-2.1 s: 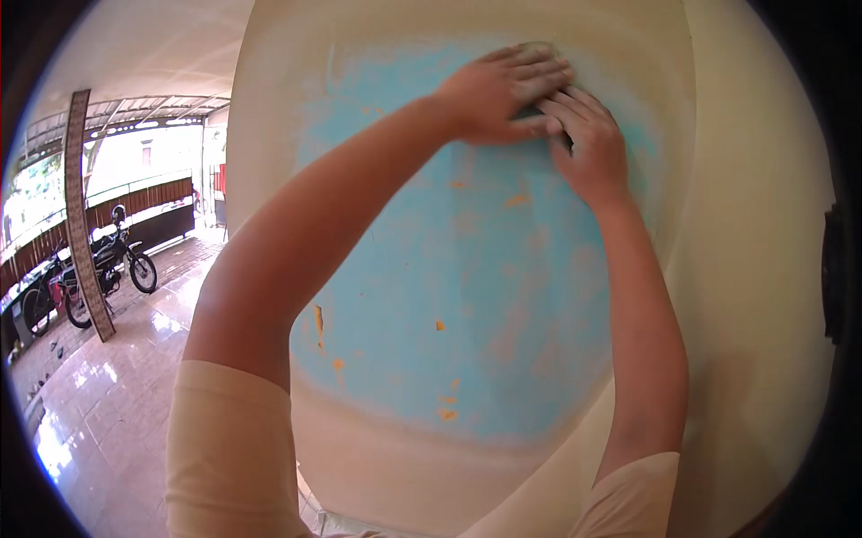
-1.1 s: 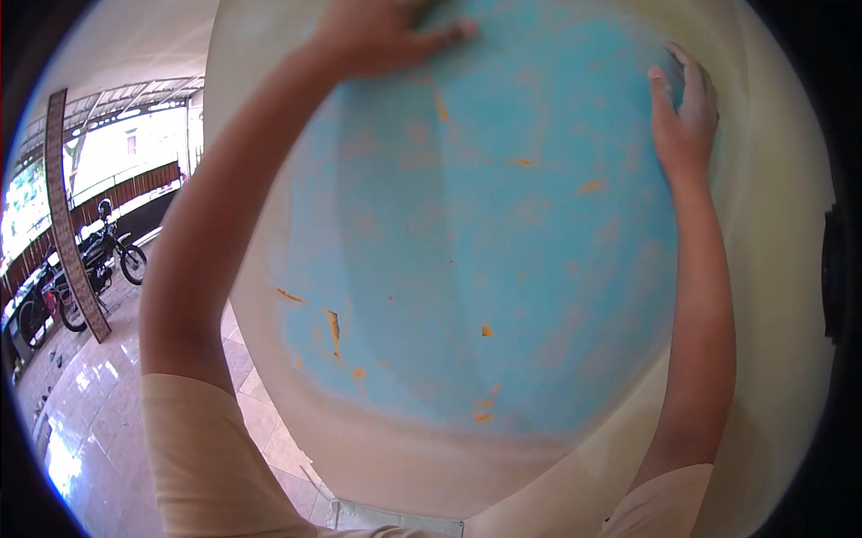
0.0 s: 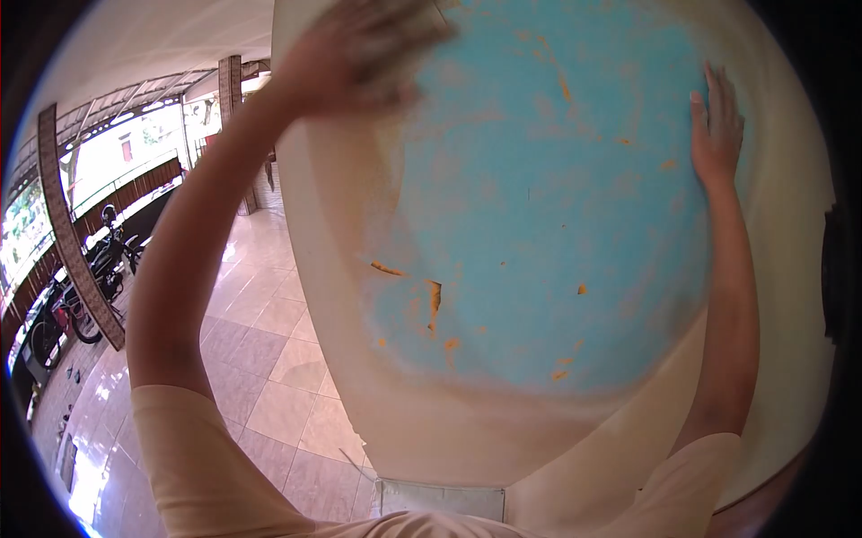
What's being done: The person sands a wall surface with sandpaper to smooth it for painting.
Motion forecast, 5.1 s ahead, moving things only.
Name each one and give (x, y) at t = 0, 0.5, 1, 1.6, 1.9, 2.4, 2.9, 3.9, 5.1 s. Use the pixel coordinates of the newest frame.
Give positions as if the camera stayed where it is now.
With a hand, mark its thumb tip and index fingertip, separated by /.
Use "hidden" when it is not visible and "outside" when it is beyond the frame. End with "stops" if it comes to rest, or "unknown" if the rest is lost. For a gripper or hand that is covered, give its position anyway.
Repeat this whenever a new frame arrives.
piece of sandpaper: (391, 34) (388, 261) (393, 365) (401, 349) (382, 308) (409, 378) (437, 392) (603, 287) (575, 300)
left hand: (425, 73)/(449, 6) (386, 109)/(391, 51) (420, 378)/(408, 351) (432, 367)/(410, 335) (416, 330)/(386, 289) (441, 389)/(416, 362) (471, 399)/(445, 375) (594, 327)/(614, 286) (570, 336)/(602, 303)
right hand: (694, 95)/(706, 63) (696, 110)/(708, 76) (691, 181)/(713, 154) unknown

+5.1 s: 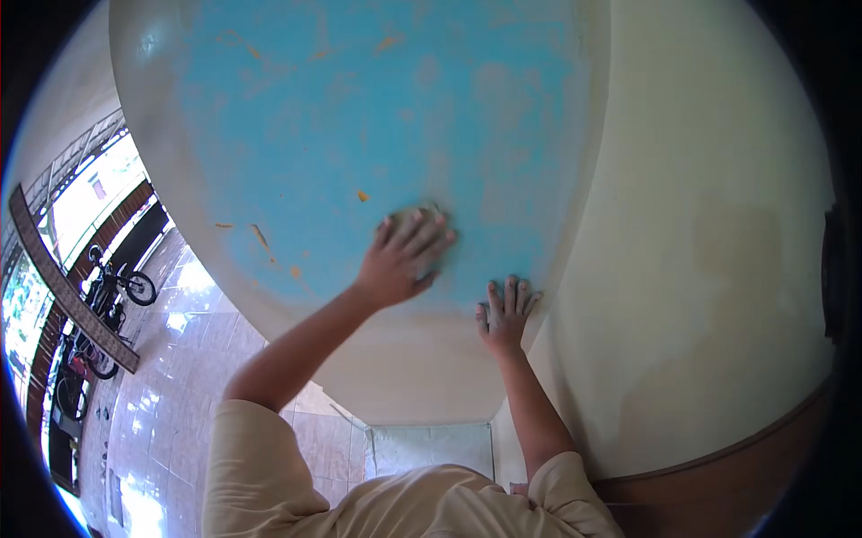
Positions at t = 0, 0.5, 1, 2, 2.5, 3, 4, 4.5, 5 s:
piece of sandpaper: (422, 225) (448, 218) (437, 192) outside outside outside hidden hidden hidden
left hand: (431, 261)/(449, 223) (444, 246)/(464, 223) (409, 226)/(430, 215) (256, 37)/outside (236, 8)/outside (313, 16)/outside (185, 5)/outside (159, 22)/outside unknown
right hand: (479, 308)/(488, 283) (479, 304)/(497, 275) (410, 260)/(403, 218) (321, 37)/outside outside outside outside outside (197, 5)/outside

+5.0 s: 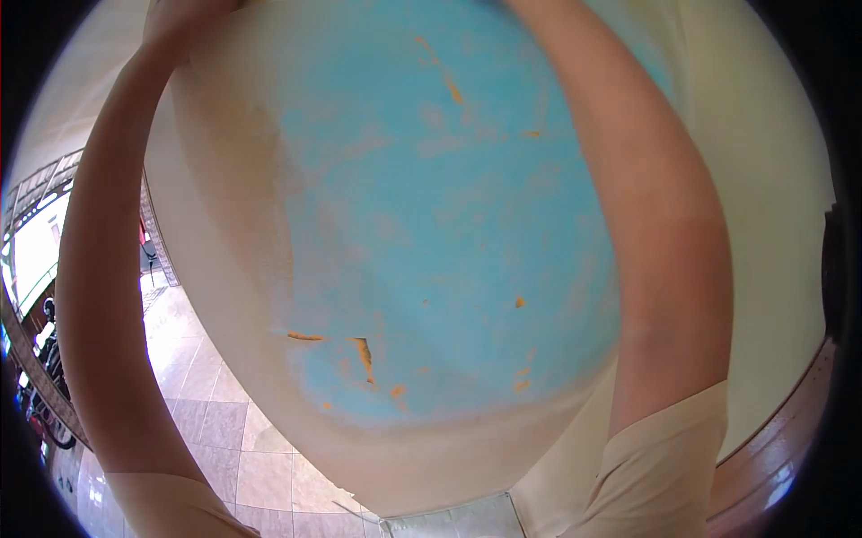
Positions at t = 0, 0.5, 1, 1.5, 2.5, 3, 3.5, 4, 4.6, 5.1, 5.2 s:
piece of sandpaper: hidden hidden (662, 46) (682, 61) (643, 283) (590, 322) (562, 383) (544, 398) (540, 406) (581, 335) (573, 374)
right hand: outside outside (631, 32)/(637, 2) (651, 55)/(659, 31) (608, 304)/(629, 271) (552, 361)/(565, 325) (527, 401)/(544, 372) (510, 416)/(524, 388) (508, 426)/(518, 400) (547, 371)/(560, 339) (539, 390)/(551, 360)

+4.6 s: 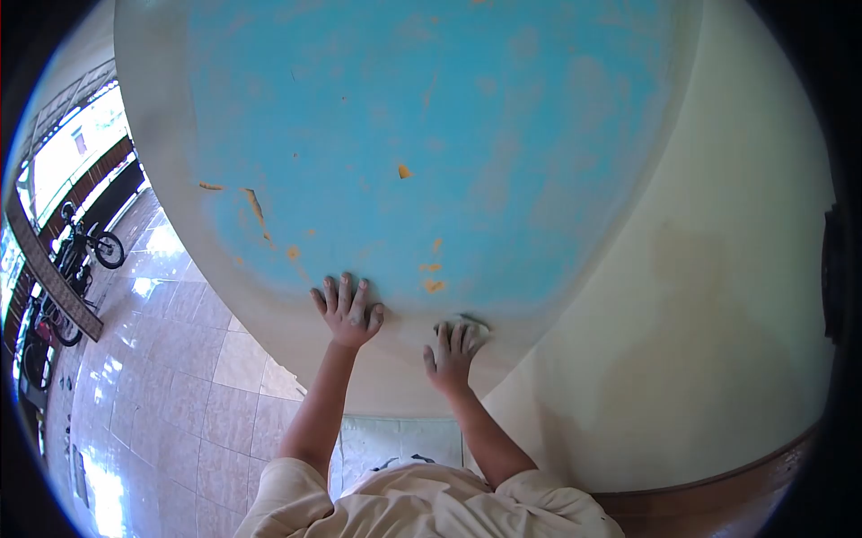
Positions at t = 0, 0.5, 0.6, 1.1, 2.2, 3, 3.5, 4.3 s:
piece of sandpaper: (466, 331) (516, 264) (504, 307) (481, 179) outside (515, 110) (524, 146) (562, 180)
left hand: (378, 304)/(363, 277) (382, 304)/(361, 274) (382, 293)/(363, 261) (379, 136)/(379, 78) unknown
right hand: (427, 342)/(444, 316) (466, 291)/(489, 260) (461, 312)/(483, 283) (453, 205)/(453, 161) (493, 25)/outside (475, 157)/(485, 101) (476, 181)/(492, 135) (498, 208)/(527, 174)

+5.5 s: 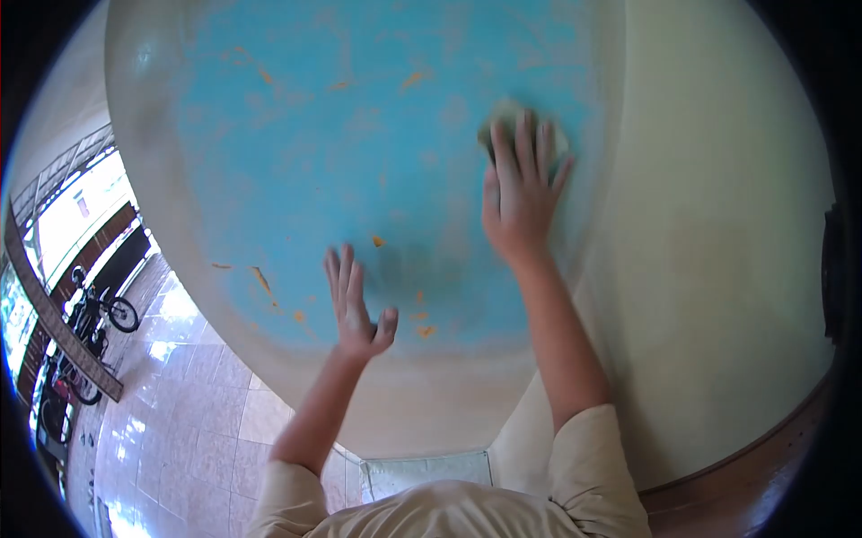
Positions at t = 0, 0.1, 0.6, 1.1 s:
piece of sandpaper: (521, 134) (484, 62) (414, 37) hidden
left hand: (391, 306)/(355, 258) (405, 262)/(375, 196) (460, 143)/(475, 50) outside
right hand: (488, 173)/(491, 131) (466, 103)/(455, 63) (451, 93)/(422, 76) (450, 79)/(447, 33)

